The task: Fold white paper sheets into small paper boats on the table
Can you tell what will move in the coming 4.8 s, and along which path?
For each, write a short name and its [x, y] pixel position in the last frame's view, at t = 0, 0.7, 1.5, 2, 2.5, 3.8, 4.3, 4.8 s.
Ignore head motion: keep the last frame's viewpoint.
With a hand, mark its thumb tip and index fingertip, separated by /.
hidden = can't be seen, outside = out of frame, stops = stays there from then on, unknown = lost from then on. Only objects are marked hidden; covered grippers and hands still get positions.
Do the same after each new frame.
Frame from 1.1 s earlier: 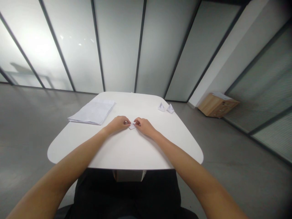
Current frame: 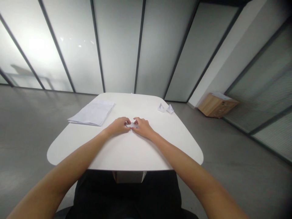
small folded white paper boat: [132, 126] [132, 124] [133, 123] [132, 121] [132, 123] [150, 109] [154, 107] [154, 108]
left hand: [131, 128]/[131, 124] [131, 127]/[131, 114] [132, 120]/[131, 120] [126, 118]/[126, 116] [124, 120]/[126, 121] [125, 119]/[126, 116] [125, 119]/[127, 117] [113, 116]/[115, 112]
right hand: [133, 128]/[133, 119] [135, 126]/[134, 116] [134, 121]/[134, 121] [141, 121]/[140, 121] [141, 123]/[141, 123] [155, 109]/[154, 108] [158, 109]/[158, 107] [152, 115]/[151, 115]

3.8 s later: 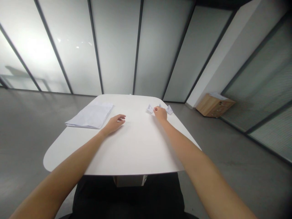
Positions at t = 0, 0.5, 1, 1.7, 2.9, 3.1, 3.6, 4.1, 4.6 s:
white paper sheet: [91, 115] [91, 115] [91, 115] [93, 112] [134, 127] stops
left hand: [125, 121]/[126, 118] [125, 121]/[126, 119] [113, 118]/[114, 114] [110, 115]/[106, 111] [127, 133]/[127, 122] [124, 134]/[126, 122] [124, 135]/[125, 122] [122, 128]/[124, 121] [123, 117]/[122, 119]
right hand: [155, 110]/[154, 109] [158, 110]/[157, 108] [152, 117]/[151, 117] [150, 121]/[149, 121] [141, 133]/[141, 122] [144, 134]/[144, 123] [147, 129]/[146, 122] [147, 129]/[146, 124] [150, 120]/[151, 122]

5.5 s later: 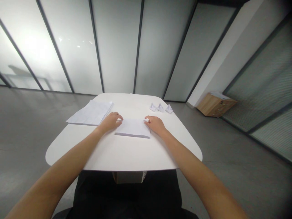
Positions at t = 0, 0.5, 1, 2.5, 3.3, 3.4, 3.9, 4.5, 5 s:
left hand: [123, 122]/[123, 121] [125, 131]/[128, 124] [120, 134]/[124, 124] [128, 125]/[129, 117] [129, 129]/[130, 127] [128, 129]/[129, 127] [125, 128]/[126, 128] [130, 127]/[130, 127] [130, 127]/[130, 127]
right hand: [146, 122]/[145, 119] [141, 131]/[139, 122] [146, 134]/[143, 122] [135, 129]/[132, 124] [135, 129]/[131, 125] [135, 130]/[132, 125] [135, 130]/[132, 125] [143, 125]/[142, 120] [144, 122]/[145, 117]

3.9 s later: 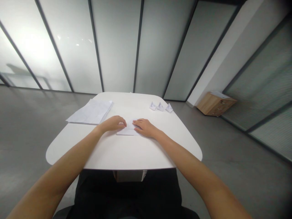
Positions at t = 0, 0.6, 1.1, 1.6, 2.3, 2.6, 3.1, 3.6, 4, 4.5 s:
left hand: [125, 127]/[126, 127] [130, 126]/[130, 126] [130, 126]/[130, 126] [130, 126]/[132, 124] [130, 125]/[134, 123] [129, 124]/[132, 122] [131, 132]/[132, 126] [127, 125]/[125, 127] [124, 125]/[128, 121] [125, 125]/[127, 126]
right hand: [135, 129]/[132, 124] [143, 124]/[142, 120] [144, 121]/[145, 116] [141, 127]/[137, 125] unknown

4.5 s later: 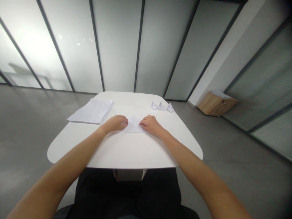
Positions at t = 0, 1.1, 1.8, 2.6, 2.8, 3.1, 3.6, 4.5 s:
left hand: [126, 125]/[127, 126] [126, 125]/[124, 124] [126, 119]/[131, 117] [128, 129]/[133, 126] [127, 128]/[131, 126] [121, 126]/[125, 123] stops
right hand: [142, 125]/[140, 125] [145, 125]/[144, 122] [144, 121]/[140, 118] [140, 131]/[133, 127] [140, 130]/[135, 125] [147, 128]/[141, 122] [146, 124]/[144, 121] [147, 123]/[144, 121]

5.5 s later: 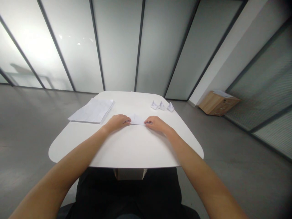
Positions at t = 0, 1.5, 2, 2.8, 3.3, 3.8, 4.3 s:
white paper sheet: [137, 120] [133, 123] [134, 125] stops
left hand: [130, 123]/[131, 122] [126, 121]/[128, 121] [129, 126]/[130, 126] [132, 129]/[130, 126] [132, 123]/[131, 125] [130, 128]/[133, 124] [131, 130]/[133, 126]
right hand: [146, 124]/[144, 124] [140, 126]/[137, 127] [140, 126]/[138, 124] [138, 129]/[135, 126] [135, 129]/[134, 121] [142, 126]/[139, 122] [139, 131]/[136, 126]

